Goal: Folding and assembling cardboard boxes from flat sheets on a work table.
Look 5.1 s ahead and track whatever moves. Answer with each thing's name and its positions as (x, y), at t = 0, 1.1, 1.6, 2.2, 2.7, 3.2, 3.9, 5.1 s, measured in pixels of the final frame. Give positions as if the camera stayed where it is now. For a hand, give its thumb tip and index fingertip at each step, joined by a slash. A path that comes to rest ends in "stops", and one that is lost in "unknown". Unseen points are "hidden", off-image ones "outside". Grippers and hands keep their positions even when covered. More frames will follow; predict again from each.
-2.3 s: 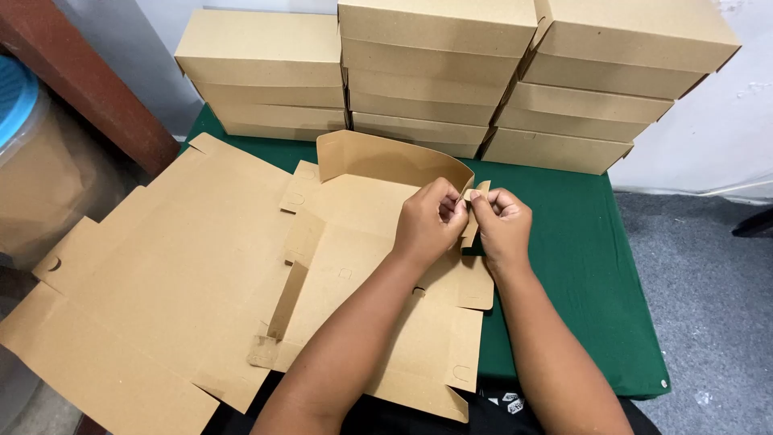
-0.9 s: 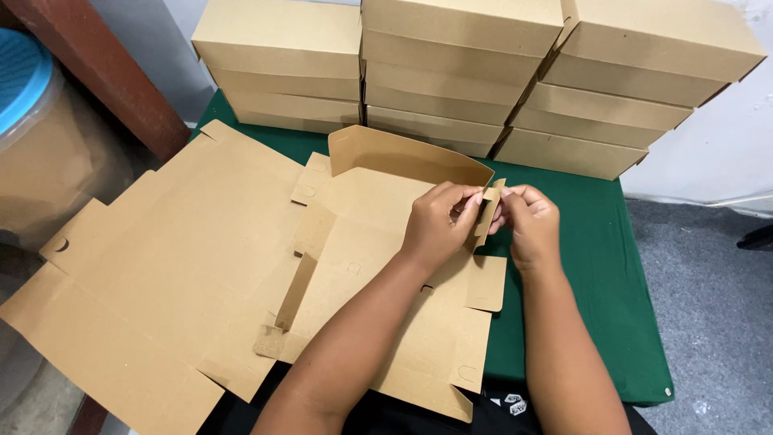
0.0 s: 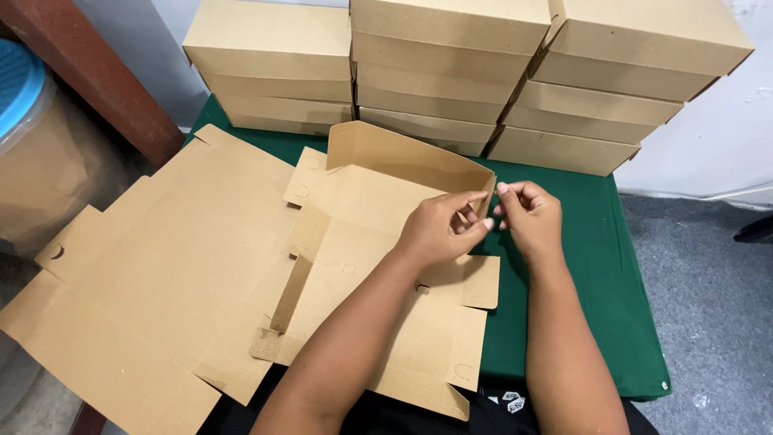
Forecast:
left hand: (482, 227)/(485, 197) (493, 271)/(462, 252) (471, 297)/(454, 294) (437, 263)/(428, 274) (451, 239)/(448, 238) (442, 228)/(446, 228) (447, 234)/(452, 236) (441, 234)/(442, 210)
right hand: (501, 186)/(498, 192) (479, 217)/(481, 237) (496, 221)/(492, 225) (497, 213)/(498, 217) (479, 227)/(484, 227) (468, 225)/(472, 226) (464, 227)/(473, 228) (464, 236)/(462, 225)

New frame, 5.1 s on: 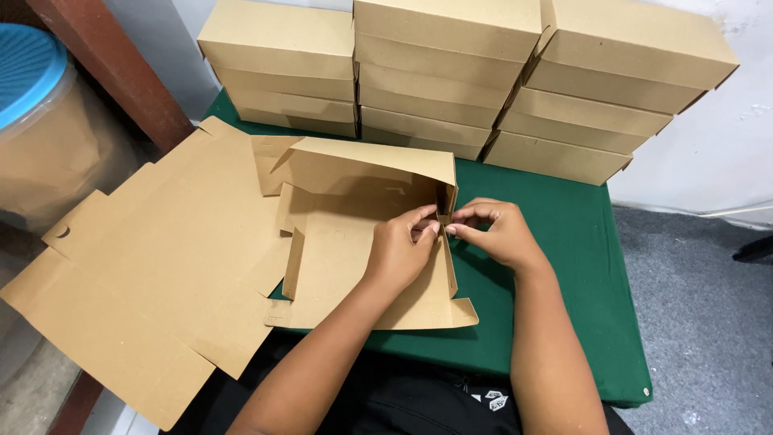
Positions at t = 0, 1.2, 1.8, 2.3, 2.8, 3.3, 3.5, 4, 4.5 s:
brown cardboard box with lid and locking tabs: (365, 230) (366, 233) (371, 206) (338, 171) (419, 124) (450, 135) (445, 151) (434, 164) (420, 145)
left hand: (431, 228)/(434, 205) (437, 237)/(443, 217) (435, 220)/(426, 189) (448, 191)/(409, 138) (417, 223)/(440, 199) (446, 239)/(458, 216) (495, 213)/(489, 177) (518, 111)/(506, 140) (461, 83)/(451, 16)
right hand: (454, 231)/(452, 221) (446, 229)/(452, 228) (460, 212)/(475, 162) (411, 234)/(449, 150) (442, 224)/(437, 194) (553, 185)/(535, 151) (532, 183)/(540, 151) (506, 187)/(519, 165) (504, 189)/(518, 168)

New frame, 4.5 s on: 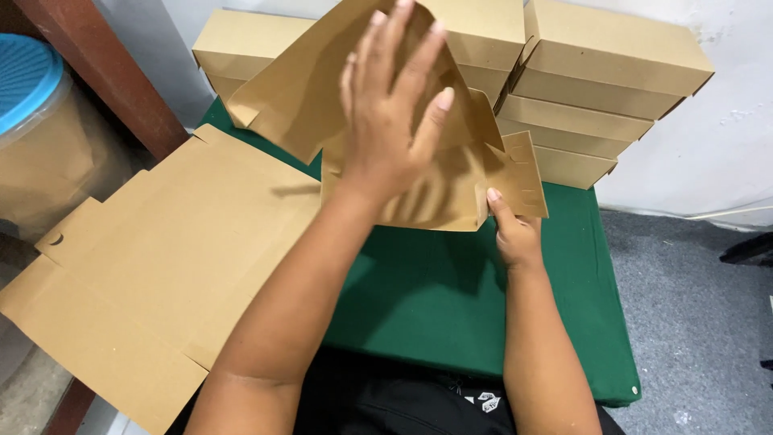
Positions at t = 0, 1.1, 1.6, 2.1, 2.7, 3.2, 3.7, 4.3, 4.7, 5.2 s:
brown cardboard box with lid and locking tabs: (411, 151) (437, 208) (431, 206) (417, 219) (425, 230) (414, 225) (414, 227) (407, 226) (399, 222) (389, 219)
left hand: (448, 91)/(436, 28) (341, 128)/(236, 85) (364, 163)/(355, 149) (354, 178)/(357, 171) (356, 189)/(360, 181) (325, 153)/(335, 144) (489, 248)/(483, 223) (456, 216)/(457, 212) (463, 235)/(467, 215) (465, 241)/(475, 200)
right hand: (493, 193)/(506, 172) (518, 174)/(515, 188) (511, 182)/(551, 154) (469, 215)/(474, 193) (477, 201)/(482, 203) (525, 182)/(520, 175) (507, 198)/(497, 209) (505, 220)/(520, 230) (492, 225)/(499, 228) (481, 220)/(483, 222)

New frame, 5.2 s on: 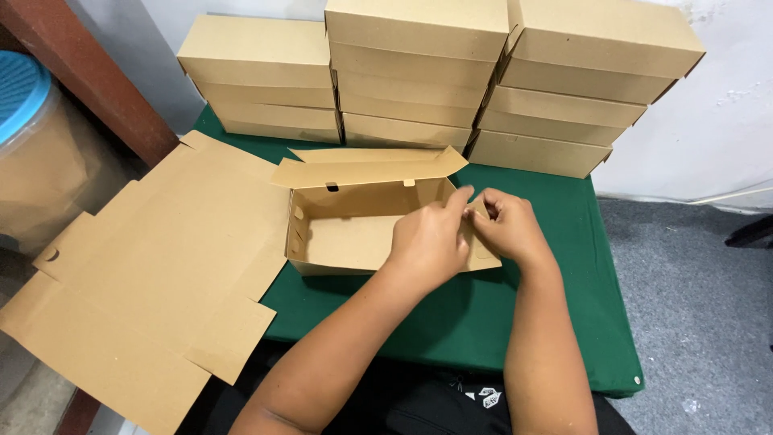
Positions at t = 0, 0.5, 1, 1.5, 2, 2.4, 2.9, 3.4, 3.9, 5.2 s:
brown cardboard box with lid and locking tabs: (380, 217) (378, 217) (375, 219) (373, 217) (363, 208) (363, 208) (357, 204) (354, 201) (350, 200) (348, 189)
left hand: (457, 236)/(465, 195) (442, 217)/(435, 213) (432, 206)/(431, 199) (449, 235)/(454, 220) (449, 271)/(419, 223) (424, 250)/(402, 252) (422, 244)/(417, 246) (413, 229)/(415, 221) (408, 224)/(409, 211) (402, 213)/(405, 197)
right hand: (474, 215)/(477, 217) (466, 213)/(468, 218) (462, 233)/(454, 215) (450, 252)/(438, 216) (438, 238)/(432, 198) (440, 240)/(437, 200) (444, 234)/(439, 216) (436, 227)/(438, 231) (435, 220)/(435, 223) (422, 207)/(423, 212)

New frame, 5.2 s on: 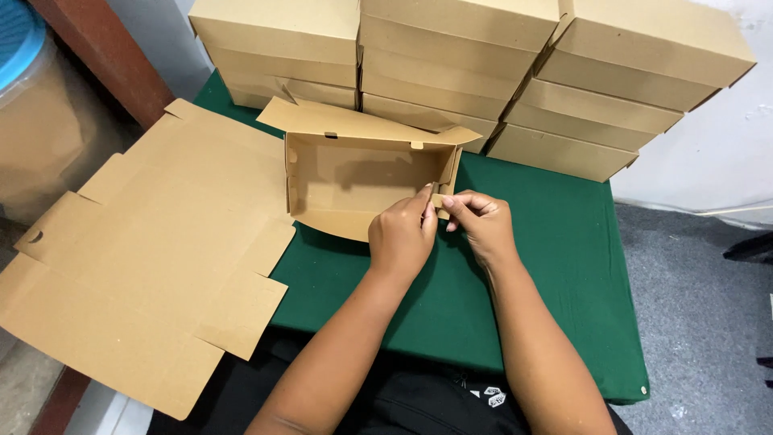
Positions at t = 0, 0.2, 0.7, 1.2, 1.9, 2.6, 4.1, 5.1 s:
left hand: (426, 206)/(429, 189) (426, 207)/(430, 188) (432, 208)/(428, 198) (428, 208)/(426, 203) (431, 212)/(427, 208) (432, 214)/(428, 212) (439, 207)/(443, 187) (453, 174)/(456, 163)
right hand: (444, 200)/(444, 206) (443, 197)/(443, 206) (444, 201)/(448, 204) (444, 196)/(448, 205) (441, 200)/(447, 206) (437, 203)/(447, 210) (446, 198)/(450, 200) (469, 187)/(469, 183)

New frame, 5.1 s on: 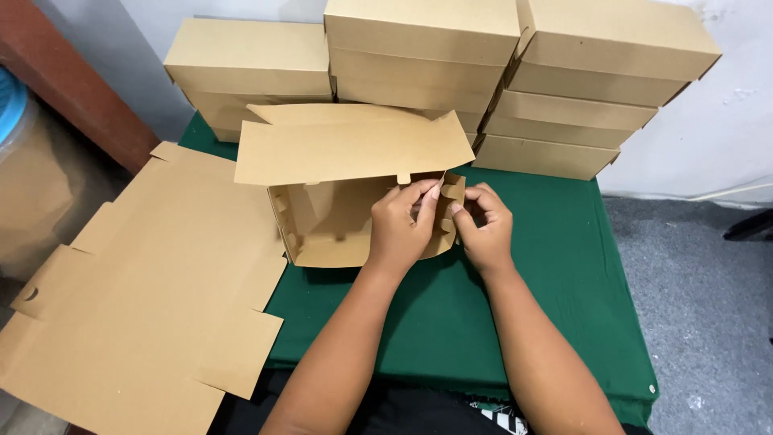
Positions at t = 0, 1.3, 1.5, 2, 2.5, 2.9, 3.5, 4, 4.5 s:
brown cardboard box with lid and locking tabs: (360, 191) (372, 186) (372, 185) (370, 187) (372, 187) (376, 186) (377, 186) (379, 179) (383, 176)
left hand: (434, 193)/(436, 182) (444, 205)/(442, 204) (442, 205)/(441, 203) (447, 210)/(444, 203) (449, 216)/(444, 206) (452, 214)/(451, 203) (451, 214)/(455, 199) stops
right hand: (453, 202)/(453, 199) (453, 198)/(458, 213) (456, 201)/(458, 215) (451, 205)/(457, 212) (453, 210)/(460, 215) (457, 206)/(465, 211) (460, 202)/(466, 212) (460, 201)/(464, 208) (458, 202)/(464, 205)

